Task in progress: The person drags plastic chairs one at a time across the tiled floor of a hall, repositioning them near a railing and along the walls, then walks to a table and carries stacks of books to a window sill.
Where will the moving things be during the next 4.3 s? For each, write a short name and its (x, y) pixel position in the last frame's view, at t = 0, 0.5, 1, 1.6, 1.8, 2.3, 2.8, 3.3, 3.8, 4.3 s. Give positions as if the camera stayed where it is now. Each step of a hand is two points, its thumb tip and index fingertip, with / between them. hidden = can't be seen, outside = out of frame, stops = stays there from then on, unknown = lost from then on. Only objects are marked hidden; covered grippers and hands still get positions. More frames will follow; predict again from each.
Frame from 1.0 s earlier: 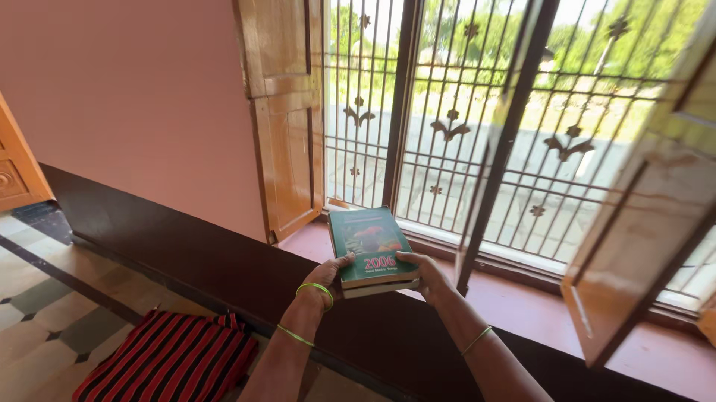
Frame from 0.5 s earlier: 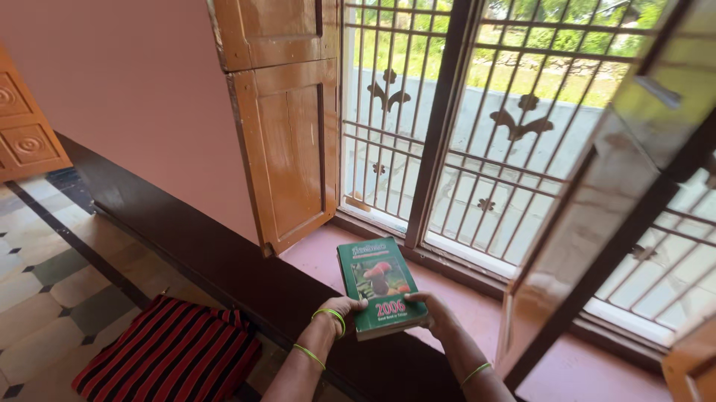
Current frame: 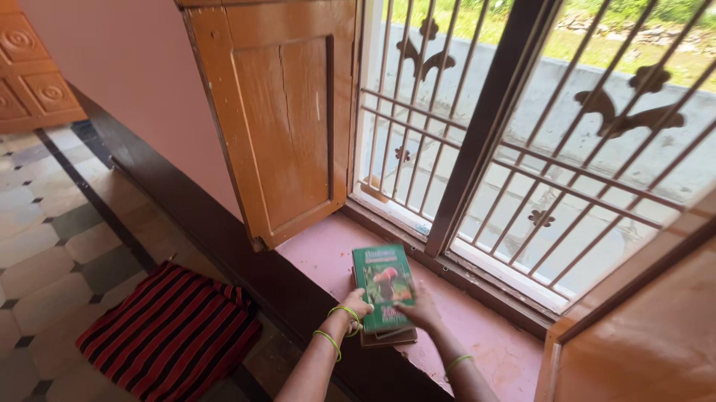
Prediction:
left hand: (370, 311)/(368, 292) (355, 282)/(342, 263) (199, 266)/(164, 230) unknown
right hand: (396, 306)/(406, 277) (385, 291)/(396, 270) (247, 243)/(269, 202) unknown

